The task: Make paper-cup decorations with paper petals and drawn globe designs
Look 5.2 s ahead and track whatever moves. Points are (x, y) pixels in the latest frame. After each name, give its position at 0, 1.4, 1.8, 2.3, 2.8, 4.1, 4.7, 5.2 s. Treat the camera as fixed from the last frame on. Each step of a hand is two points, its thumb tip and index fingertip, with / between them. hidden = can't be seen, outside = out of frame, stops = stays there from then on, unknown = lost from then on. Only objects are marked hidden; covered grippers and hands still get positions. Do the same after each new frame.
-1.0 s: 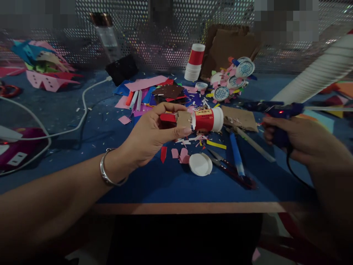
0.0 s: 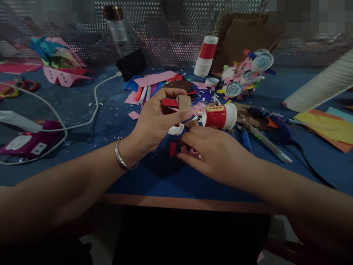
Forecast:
small cardboard piece with red paper strip: (184, 105) (186, 110) (190, 117) (192, 120) (193, 118) (204, 109) stops
red paper petal: (173, 149) (194, 122) (196, 122) (197, 124) (198, 123) (211, 114) stops
left hand: (196, 115)/(184, 95) (193, 124)/(190, 102) (196, 131)/(194, 110) (200, 134)/(199, 113) (204, 132)/(199, 113) (204, 127)/(194, 116) (199, 150)/(197, 152) (198, 149)/(196, 152)
right hand: (181, 152)/(181, 149) (195, 125)/(199, 119) (193, 127)/(204, 114) (193, 128)/(206, 117) (193, 127)/(205, 116) (206, 111)/(217, 112) (211, 108)/(218, 107) (203, 111)/(219, 108)

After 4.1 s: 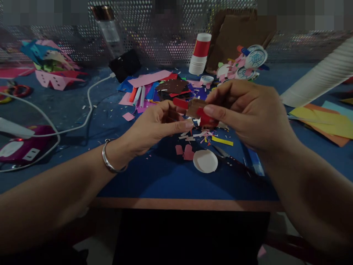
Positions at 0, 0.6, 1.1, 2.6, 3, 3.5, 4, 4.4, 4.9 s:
small cardboard piece with red paper strip: (195, 108) (198, 106) (197, 108) (190, 112) (191, 111) (190, 111) (189, 108) (187, 110) (162, 89)
red paper petal: (202, 113) (204, 111) (202, 112) (194, 119) (194, 117) (193, 117) (193, 115) (191, 117) (172, 94)
white paper cup bottom disc: (205, 161) (205, 161) (206, 159) (188, 114) (190, 110) (191, 111) (188, 109) (187, 111) (162, 91)
left hand: (196, 127)/(187, 116) (194, 149)/(192, 152) (193, 149)/(191, 152) (198, 125)/(190, 115) (198, 116)/(189, 113) (194, 114)/(192, 106) (187, 109)/(183, 100) (190, 113)/(184, 101) (164, 94)/(157, 87)
right hand: (197, 111)/(209, 111) (202, 107)/(209, 106) (194, 111)/(210, 107) (192, 118)/(200, 111) (192, 120)/(201, 109) (192, 119)/(200, 109) (193, 118)/(200, 106) (191, 119)/(198, 109) (183, 133)/(180, 132)

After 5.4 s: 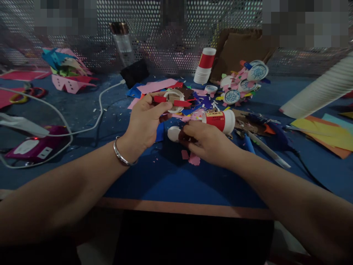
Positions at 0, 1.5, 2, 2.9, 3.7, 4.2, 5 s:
small cardboard piece with red paper strip: (174, 99) (176, 111) (177, 114) (174, 113) hidden hidden hidden
red paper petal: (183, 104) (185, 113) (185, 115) (182, 112) hidden hidden hidden
white paper cup bottom disc: (174, 101) (177, 112) (178, 115) (175, 114) (183, 123) (187, 122) (189, 122)
white paper cup bottom disc: (174, 133) (183, 136) (180, 140) (180, 138) (196, 127) (199, 127) (202, 125)
left hand: (177, 103)/(169, 99) (181, 115)/(175, 106) (180, 117)/(174, 108) (178, 117)/(173, 108) (191, 128)/(193, 114) (194, 137)/(201, 117) (195, 130)/(203, 115)
right hand: (186, 140)/(183, 143) (189, 136)/(187, 131) (186, 140)/(182, 134) (183, 146)/(174, 128) (192, 135)/(193, 115) (198, 134)/(194, 116) (197, 135)/(194, 114)

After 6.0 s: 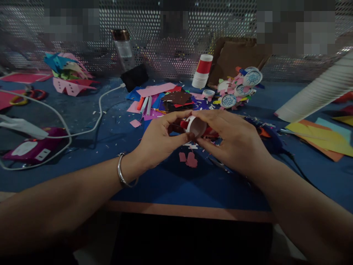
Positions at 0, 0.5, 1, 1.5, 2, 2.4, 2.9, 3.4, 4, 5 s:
white paper cup bottom disc: (197, 127) (195, 126) (196, 127) (194, 127) (197, 129) (193, 130) (193, 129) (193, 129) (193, 128) (191, 133)
left hand: (198, 137)/(197, 115) (192, 136)/(194, 115) (195, 130)/(195, 117) (190, 127)/(193, 116) (194, 135)/(196, 120) (188, 135)/(192, 119) (197, 137)/(194, 121) (203, 136)/(197, 123) (205, 136)/(195, 125) (194, 130)/(181, 130)
right hand: (199, 134)/(190, 114) (197, 133)/(190, 116) (205, 126)/(192, 118) (206, 125)/(191, 118) (209, 126)/(191, 121) (200, 127)/(193, 119) (201, 126)/(193, 122) (207, 124)/(196, 125) (204, 125)/(199, 128) (199, 129)/(196, 131)

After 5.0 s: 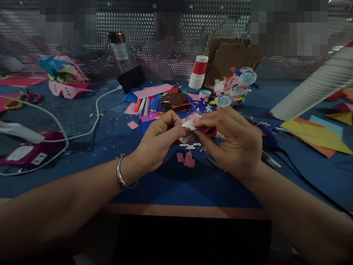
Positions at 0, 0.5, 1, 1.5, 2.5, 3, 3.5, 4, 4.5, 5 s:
red paper petal: hidden hidden hidden hidden (194, 107) (189, 110) (183, 122) (187, 113) (192, 122) (195, 129)
white paper cup bottom disc: (188, 125) (187, 126) (188, 126) (187, 126) (189, 113) (192, 116) (187, 122) (188, 121) hidden hidden
white paper cup bottom disc: (188, 133) (187, 134) (188, 134) (187, 134) (189, 122) (191, 126) (187, 129) (187, 131) (188, 141) (185, 140)
left hand: (191, 130)/(178, 131) (192, 130)/(179, 131) (190, 131)/(177, 134) (188, 131)/(178, 133) (192, 128)/(178, 120) (196, 134)/(180, 122) (195, 139)/(186, 126) (196, 128)/(192, 125) (200, 145)/(195, 140) (199, 140)/(192, 139)
right hand: (195, 129)/(192, 132) (197, 130)/(190, 132) (196, 132)/(191, 135) (195, 131)/(190, 135) (207, 119)/(209, 112) (195, 125)/(201, 117) (192, 132)/(197, 125) (190, 134)/(197, 124) (191, 126)/(195, 129) (191, 124)/(200, 128)

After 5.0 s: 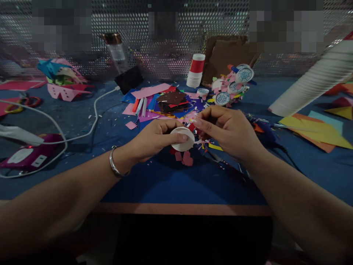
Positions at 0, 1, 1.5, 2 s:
white paper cup bottom disc: (182, 139) (186, 122) stops
left hand: (195, 139)/(189, 138) (187, 131)/(188, 100) (198, 135)/(193, 123) (193, 121)/(185, 123)
right hand: (187, 123)/(196, 126) (189, 120)/(196, 119) (189, 120)/(197, 114) (188, 122)/(195, 117)

